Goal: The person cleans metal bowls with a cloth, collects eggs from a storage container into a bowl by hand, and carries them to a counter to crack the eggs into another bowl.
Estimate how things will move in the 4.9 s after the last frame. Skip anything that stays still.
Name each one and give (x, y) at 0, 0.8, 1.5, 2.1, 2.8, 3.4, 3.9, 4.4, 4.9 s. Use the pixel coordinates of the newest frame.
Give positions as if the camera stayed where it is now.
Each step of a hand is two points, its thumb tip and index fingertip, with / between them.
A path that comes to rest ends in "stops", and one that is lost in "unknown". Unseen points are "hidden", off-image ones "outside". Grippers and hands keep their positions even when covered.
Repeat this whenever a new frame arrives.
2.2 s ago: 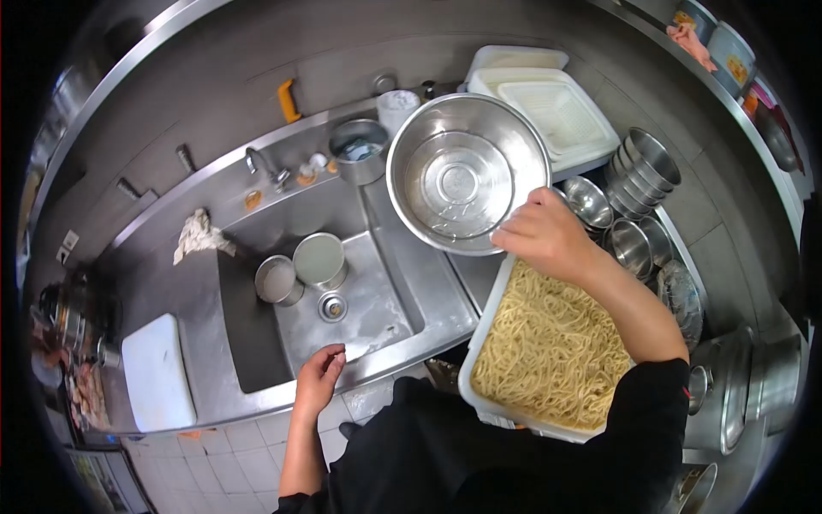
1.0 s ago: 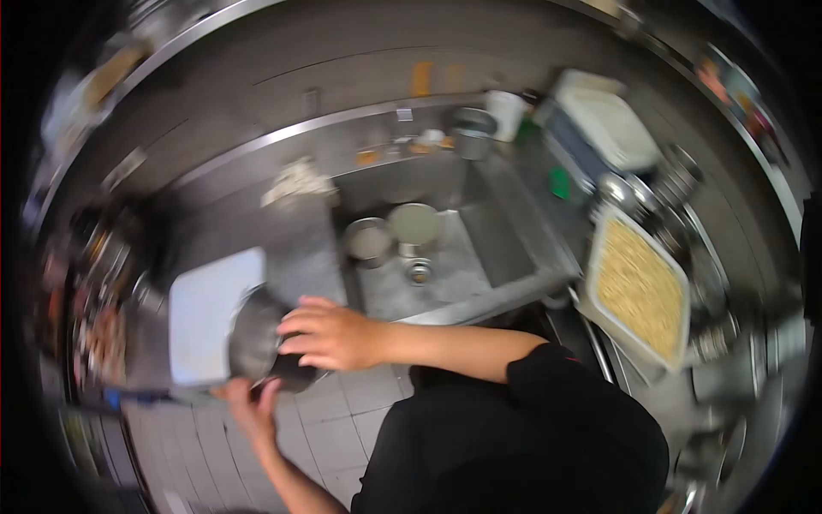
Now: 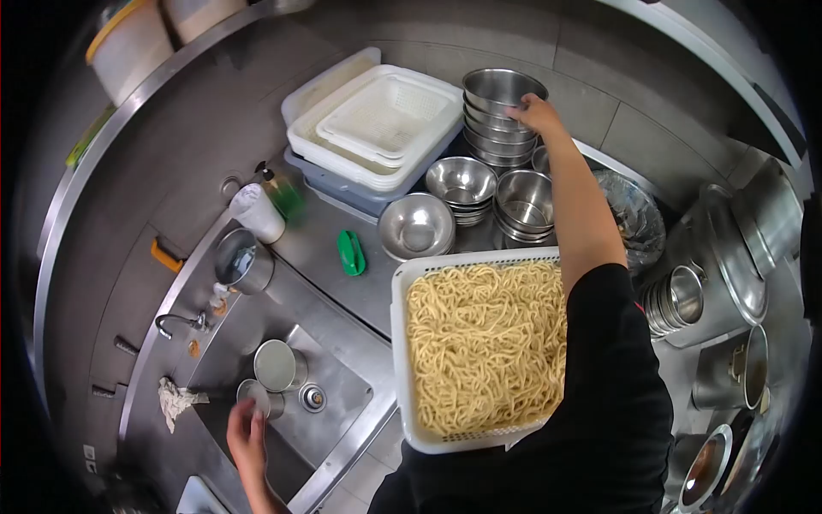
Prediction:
deep steel bowl: (503, 94) (504, 100) (507, 96) (489, 120) (489, 122) (484, 166) (485, 169) (491, 166) (486, 172)
stack of deep steel bowls: (501, 132) (499, 143) (499, 143) (491, 159) (490, 150) (498, 136) stops
left hand: (259, 413)/(253, 402) (480, 99)/(471, 110) (471, 91)/(466, 98) (450, 123)/(438, 118) (452, 107)/(439, 114) (466, 128)/(449, 130) (473, 130)/(454, 132) (481, 127)/(465, 125) (471, 133)/(455, 133)
right hand: (506, 110)/(523, 96) (509, 122)/(526, 112) (519, 110)/(529, 105) (554, 132)/(554, 121) (540, 121)/(531, 127) (522, 154)/(524, 167) stops

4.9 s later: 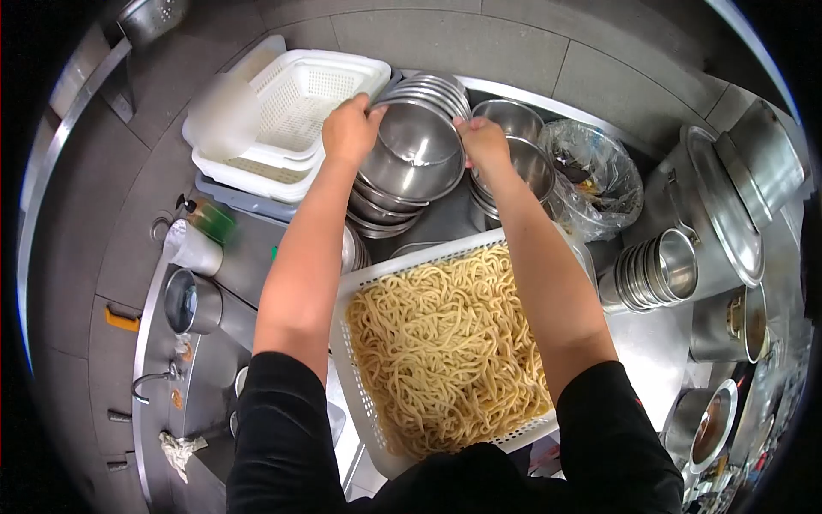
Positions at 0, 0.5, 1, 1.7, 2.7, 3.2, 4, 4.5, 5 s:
deep steel bowl: (411, 150) (414, 153) (419, 151) (391, 85) outside outside outside stops
stack of deep steel bowls: (421, 107) (423, 108) (423, 108) (391, 85) outside outside outside stops
left hand: (383, 108)/(364, 113) (378, 114)/(356, 132) (378, 116)/(361, 127) (325, 41)/(301, 70) outside outside outside outside outside
right hand: (457, 116)/(460, 134) (459, 123)/(466, 136) (460, 115)/(471, 132) (462, 44)/(475, 52) outside outside outside outside outside

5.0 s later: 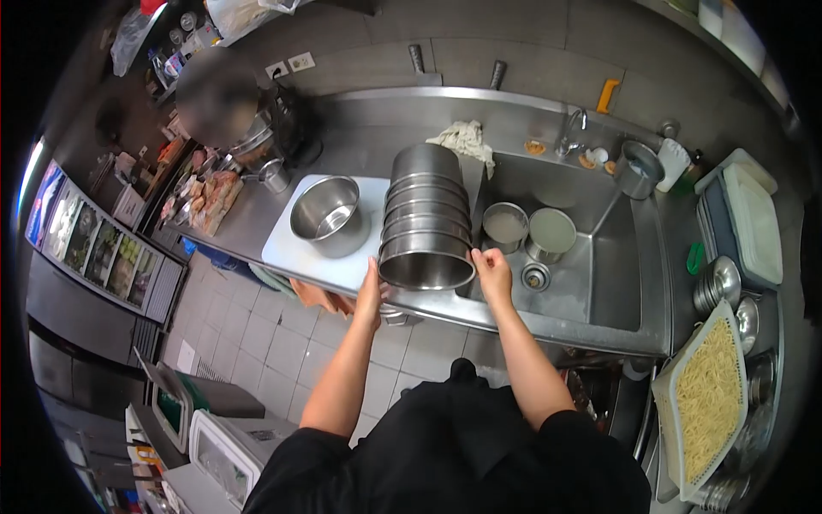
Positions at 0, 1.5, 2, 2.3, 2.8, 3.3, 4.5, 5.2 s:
deep steel bowl: (426, 261) (400, 252) (411, 245) (419, 186) (413, 182) (418, 175) (418, 184) (417, 184)
stack of deep steel bowls: (426, 206) (436, 228) (439, 219) (442, 161) (445, 148) (447, 141) (453, 151) (447, 146)
steel cleaver: (497, 75) hidden (514, 68) (538, 144) (471, 185) (472, 168) (459, 173) (459, 167)
left hand: (367, 260)/(386, 267) (369, 249)/(360, 245) (374, 242)/(370, 234) (397, 159)/(383, 158) (401, 139)/(380, 141) (402, 132)/(381, 135) (406, 145)/(394, 141) (399, 149)/(388, 146)
right hand: (474, 251)/(479, 262) (493, 84)/(490, 84) (556, 80)/(552, 66) (526, 190)/(528, 202) (479, 227)/(486, 214) (486, 216)/(491, 209) (485, 219)/(489, 201) (484, 210)/(489, 204)

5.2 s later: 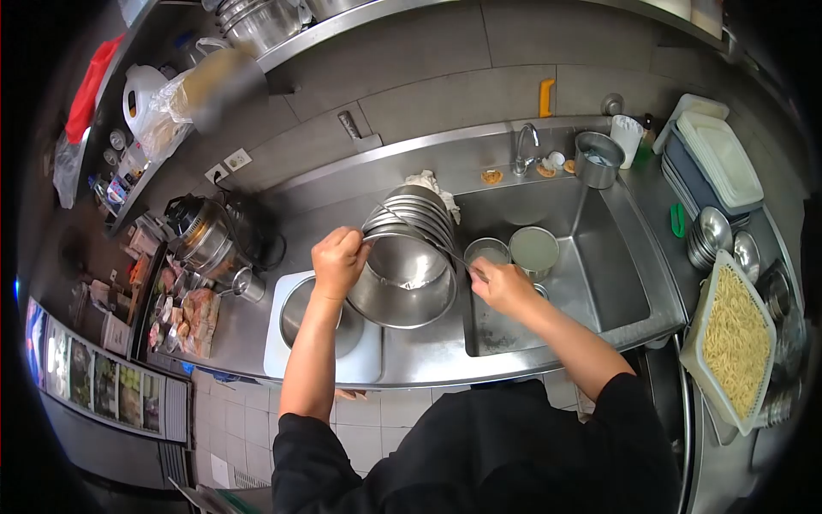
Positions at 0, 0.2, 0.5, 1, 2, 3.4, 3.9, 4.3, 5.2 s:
deep steel bowl: (399, 279) (391, 260) (381, 243) (376, 233) (403, 253) (386, 261) (392, 215) (325, 159) (257, 319)
stack of deep steel bowls: (414, 222) (414, 214) (431, 218) (419, 212) (418, 207) hidden (359, 270) (359, 270) (349, 261)
steel cleaver: (433, 242) (455, 220) (469, 228) (445, 225) (456, 215) (456, 111) stops
left hand: (368, 247)/(357, 249) (351, 227)/(337, 247) (342, 230)/(334, 257) (335, 220)/(326, 252) (362, 214)/(344, 231) (341, 215)/(326, 233) (338, 206)/(331, 214) (263, 174)/(264, 180) (225, 311)/(226, 318)
right hand: (473, 280)/(476, 272) (479, 278)/(480, 269) (475, 285)/(476, 277) (464, 274)/(470, 275) (481, 264)/(484, 259) (418, 117)/(422, 121) (415, 176)/(427, 182) (379, 108)/(383, 129) (426, 219)/(423, 204)

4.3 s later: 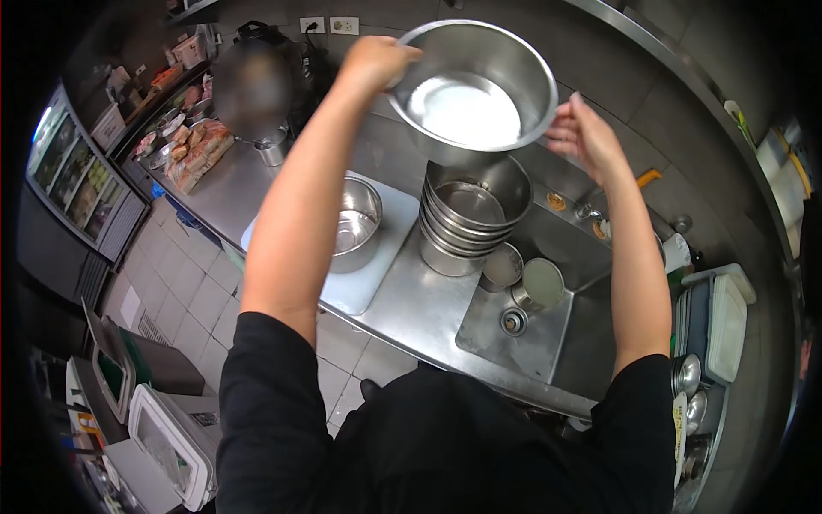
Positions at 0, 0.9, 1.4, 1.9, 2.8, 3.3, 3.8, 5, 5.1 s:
deep steel bowl: (471, 87) (273, 186) stops
stack of deep steel bowls: (470, 212) (474, 206) (472, 228) (467, 232) (466, 232) (496, 240) (650, 370) (725, 408) (723, 408)
left hand: (420, 53)/(409, 59) (252, 160)/(244, 167) (410, 266)/(404, 261) (404, 255)/(407, 260) (417, 291)/(409, 280) (432, 278)/(424, 284) (543, 324)/(545, 321) (555, 382)/(548, 381) (552, 383)/(545, 382)
right hand: (573, 96)/(555, 111) (526, 210)/(530, 195) (493, 295)/(498, 287) (491, 282)/(492, 302) (480, 313)/(489, 302) (514, 281)/(524, 255) (637, 408)/(633, 402) (735, 419)/(731, 420) (738, 416)/(733, 420)

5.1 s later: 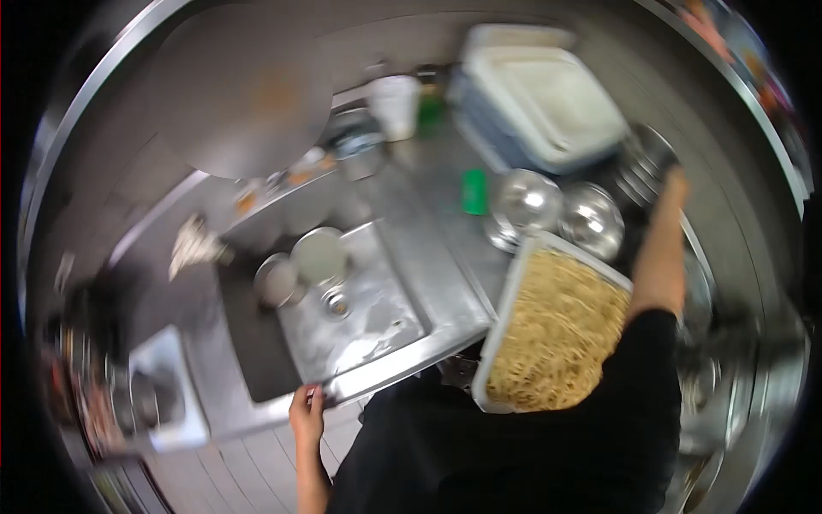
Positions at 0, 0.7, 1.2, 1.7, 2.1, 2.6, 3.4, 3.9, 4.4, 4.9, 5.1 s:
deep steel bowl: (157, 398) (157, 398) (151, 399) (174, 497) outside hidden hidden hidden hidden hidden hidden
deep steel bowl: (125, 402) (125, 402) (125, 402) (126, 411) (101, 388) (115, 475) hidden hidden hidden hidden hidden
stack of deep steel bowls: (642, 168) outside hidden hidden hidden hidden hidden hidden hidden hidden hidden
left hand: (319, 390)/(319, 389) (235, 487)/(237, 484) (159, 442)/(149, 435) outside outside unknown
right hand: (671, 162)/(669, 169) (155, 413)/(144, 398) (112, 414)/(105, 405) (132, 420)/(131, 414) (113, 408)/(113, 409) (107, 473)/(111, 474) unknown

